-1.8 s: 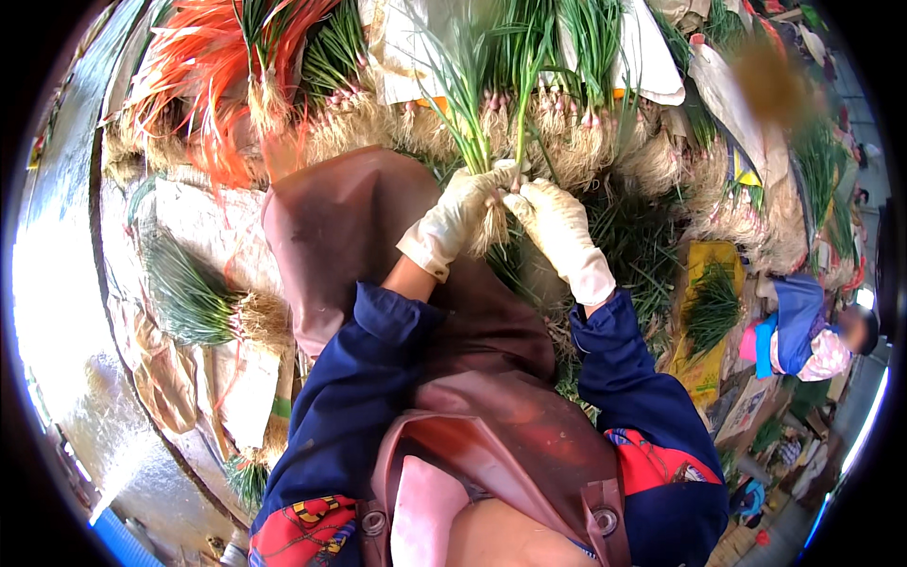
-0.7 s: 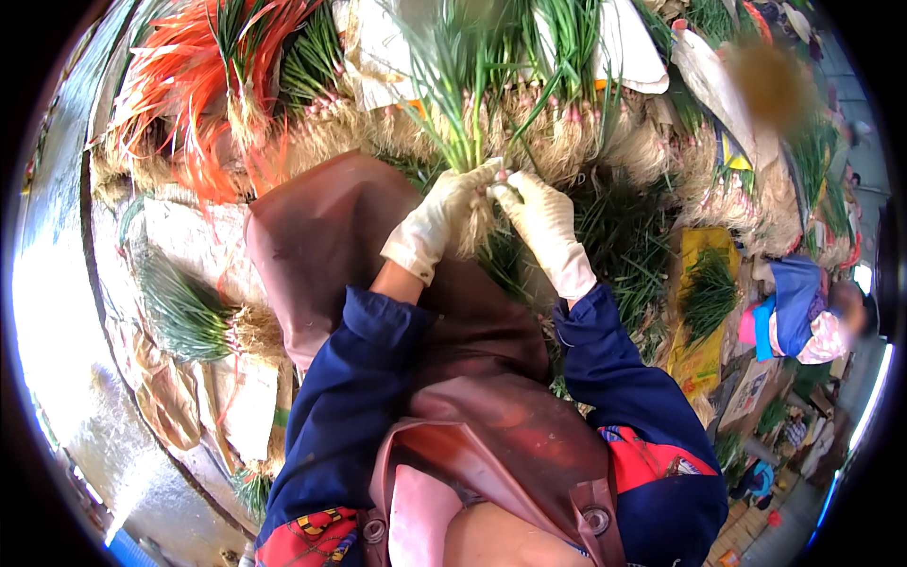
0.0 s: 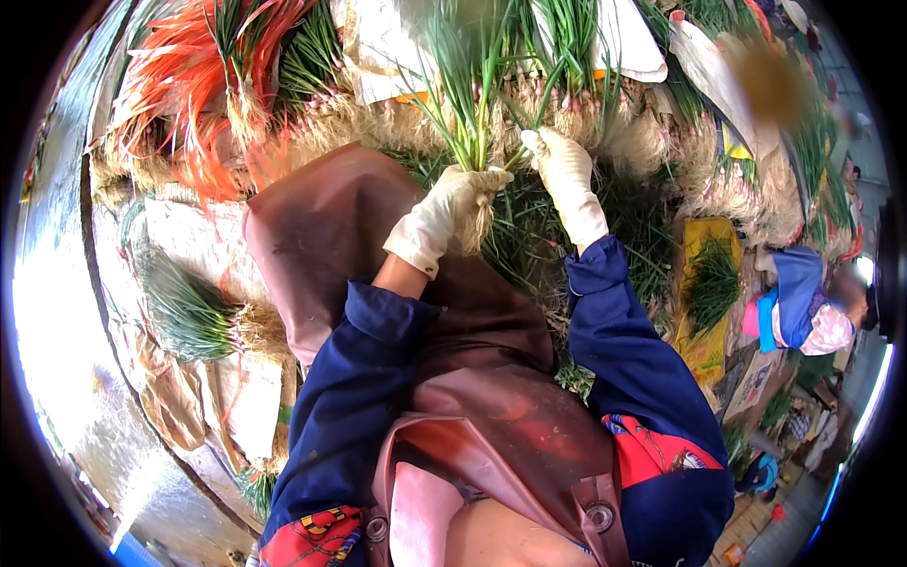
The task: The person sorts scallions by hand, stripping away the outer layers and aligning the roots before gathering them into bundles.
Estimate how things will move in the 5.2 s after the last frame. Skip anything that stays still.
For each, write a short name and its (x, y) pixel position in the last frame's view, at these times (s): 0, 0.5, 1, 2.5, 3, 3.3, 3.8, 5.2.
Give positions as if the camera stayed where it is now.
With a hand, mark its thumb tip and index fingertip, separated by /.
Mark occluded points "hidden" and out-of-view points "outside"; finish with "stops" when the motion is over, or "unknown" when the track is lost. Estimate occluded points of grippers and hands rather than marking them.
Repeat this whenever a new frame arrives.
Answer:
bunch of scallions: (472, 146) (469, 154) (344, 57) (467, 149) (472, 148) (453, 148) (465, 153) (476, 154)
left hand: (509, 180)/(502, 178) (492, 185)/(505, 195) (327, 117)/(356, 73) (495, 164)/(507, 170) (484, 158)/(502, 164) (473, 157)/(493, 155) (499, 171)/(503, 178) (496, 173)/(509, 176)
right hand: (526, 137)/(531, 146) (572, 188)/(575, 183) (571, 106)/(580, 110) (510, 121)/(520, 123) (512, 137)/(499, 145) (493, 170)/(493, 180) (502, 150)/(489, 148) (539, 130)/(530, 132)

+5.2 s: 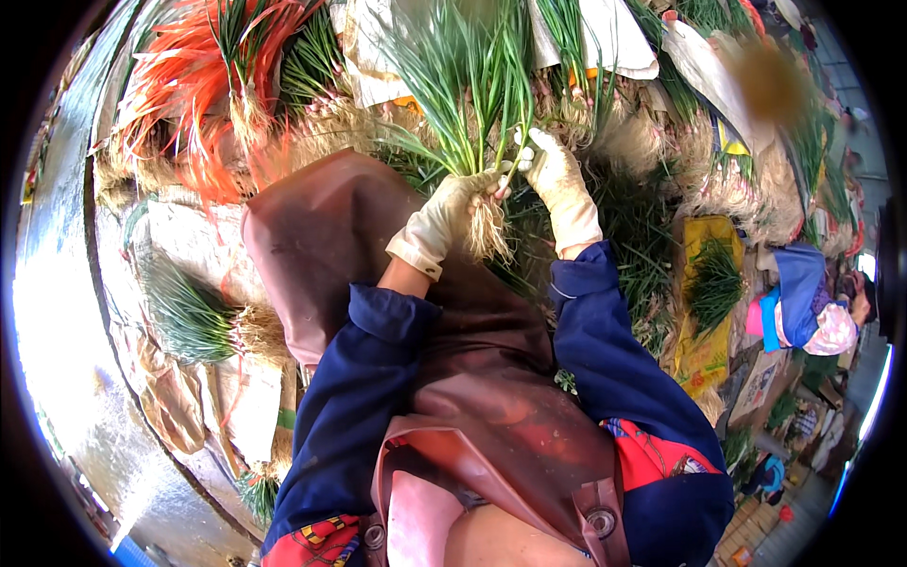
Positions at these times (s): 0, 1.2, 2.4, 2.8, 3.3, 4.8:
bunch of scallions: (472, 153) (420, 98) (438, 152) (440, 157) (436, 153) (439, 146)
left hand: (491, 172)/(505, 174) (437, 112)/(455, 118) (468, 167)/(476, 171) (473, 172)/(480, 174) (466, 175)/(471, 160) (464, 165)/(476, 157)
right hand: (534, 129)/(524, 131) (537, 118)/(548, 106) (534, 156)/(548, 137) (499, 130)/(480, 136) (560, 112)/(559, 108) (589, 99)/(589, 103)

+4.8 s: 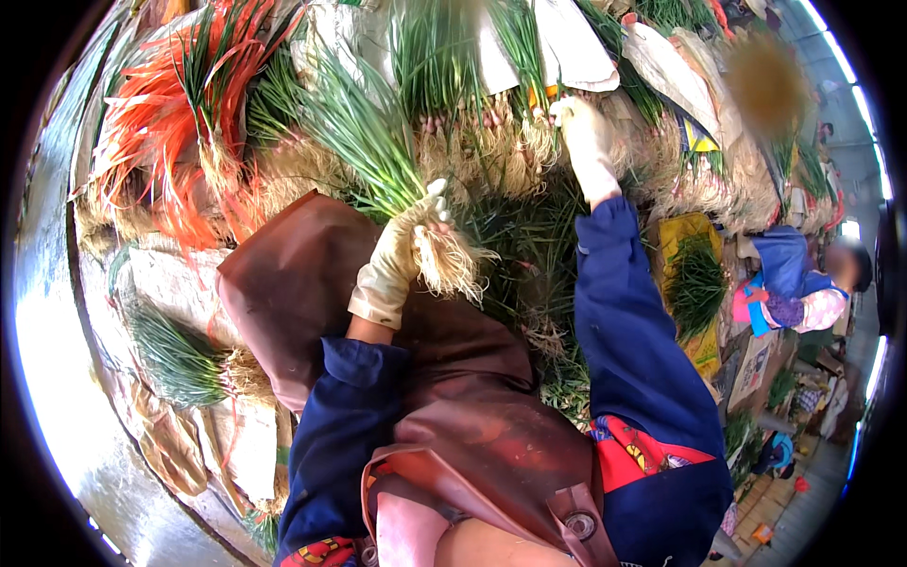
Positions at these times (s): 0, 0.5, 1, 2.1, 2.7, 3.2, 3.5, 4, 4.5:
bunch of scallions: (401, 184) (420, 188) (434, 184) (410, 183) (420, 178) (414, 179) (399, 175) (390, 173) (404, 179)
white woven sack: (571, 45) (571, 45) (571, 45) (571, 45) (571, 45) (571, 45) (571, 45) (474, 19) (526, 32)
left hand: (427, 201)/(438, 191) (456, 201)/(469, 194) (463, 203)/(475, 203) (440, 199)/(452, 191) (448, 191)/(464, 184) (447, 195)/(465, 186) (434, 190)/(453, 179) (418, 187)/(435, 172) (436, 192)/(450, 183)
right hand: (549, 116)/(549, 120) (495, 143)/(491, 149) (461, 150)/(467, 153) (540, 118)/(550, 123) (458, 155)/(454, 168) (464, 153)/(474, 162) (424, 114)/(421, 120) (454, 14)/(457, 25) (481, 126)/(487, 141)

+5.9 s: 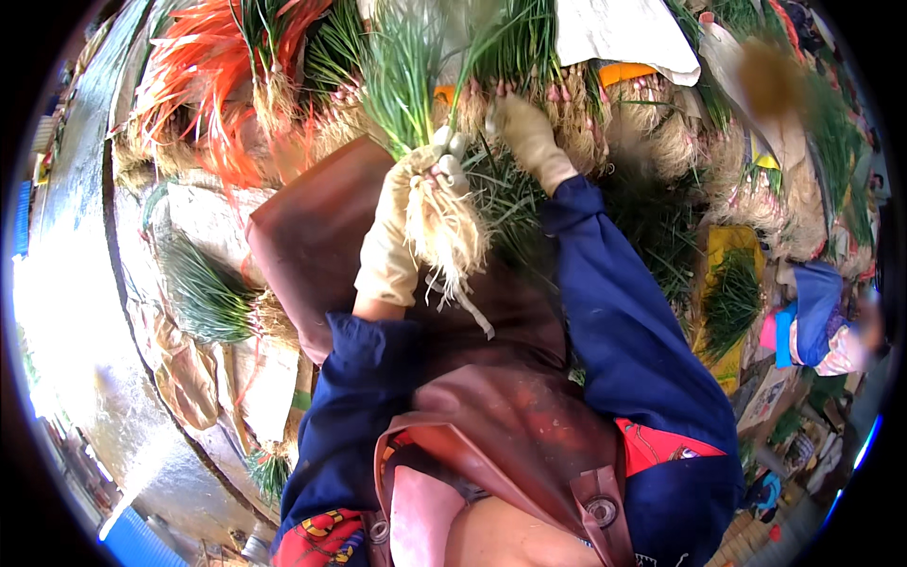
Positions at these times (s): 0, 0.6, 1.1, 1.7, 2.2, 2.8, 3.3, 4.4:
bunch of scallions: (414, 128) (384, 53) (413, 89) (418, 98) (422, 116) (411, 112) (406, 104) (430, 124)
left hand: (431, 147)/(446, 130) (410, 63)/(421, 59) (442, 96)/(454, 87) (451, 109)/(459, 111) (444, 123)/(461, 117) (428, 127)/(445, 117) (429, 120)/(442, 105) (451, 139)/(466, 137)
right hand: (500, 125)/(500, 122) (477, 87)/(488, 53) (572, 59)/(582, 56) (499, 109)/(507, 112) (470, 87)/(457, 101) (469, 105)/(473, 109) (479, 97)/(505, 119) (494, 108)/(485, 109)

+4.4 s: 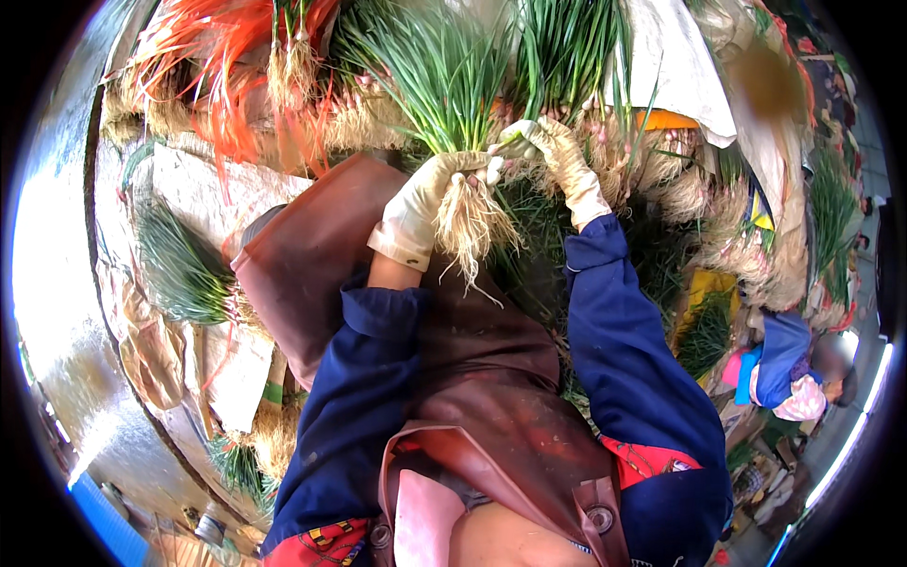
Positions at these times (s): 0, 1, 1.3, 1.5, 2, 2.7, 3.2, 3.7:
bunch of scallions: (458, 135) (430, 121) (453, 119) (451, 117) (440, 125) (448, 129) (435, 121) (458, 126)
left hand: (481, 157)/(496, 157) (468, 139)/(476, 136) (480, 135)/(493, 136) (473, 132)/(488, 131) (467, 146)/(479, 137) (475, 155)/(491, 146) (460, 141)/(476, 133) (476, 151)/(496, 149)
right hand: (525, 129)/(514, 127) (516, 118)/(531, 135) (512, 130)/(509, 137) (493, 94)/(481, 114) (513, 125)/(528, 135) (512, 120)/(502, 122) (504, 111)/(515, 126) (513, 151)/(503, 156)

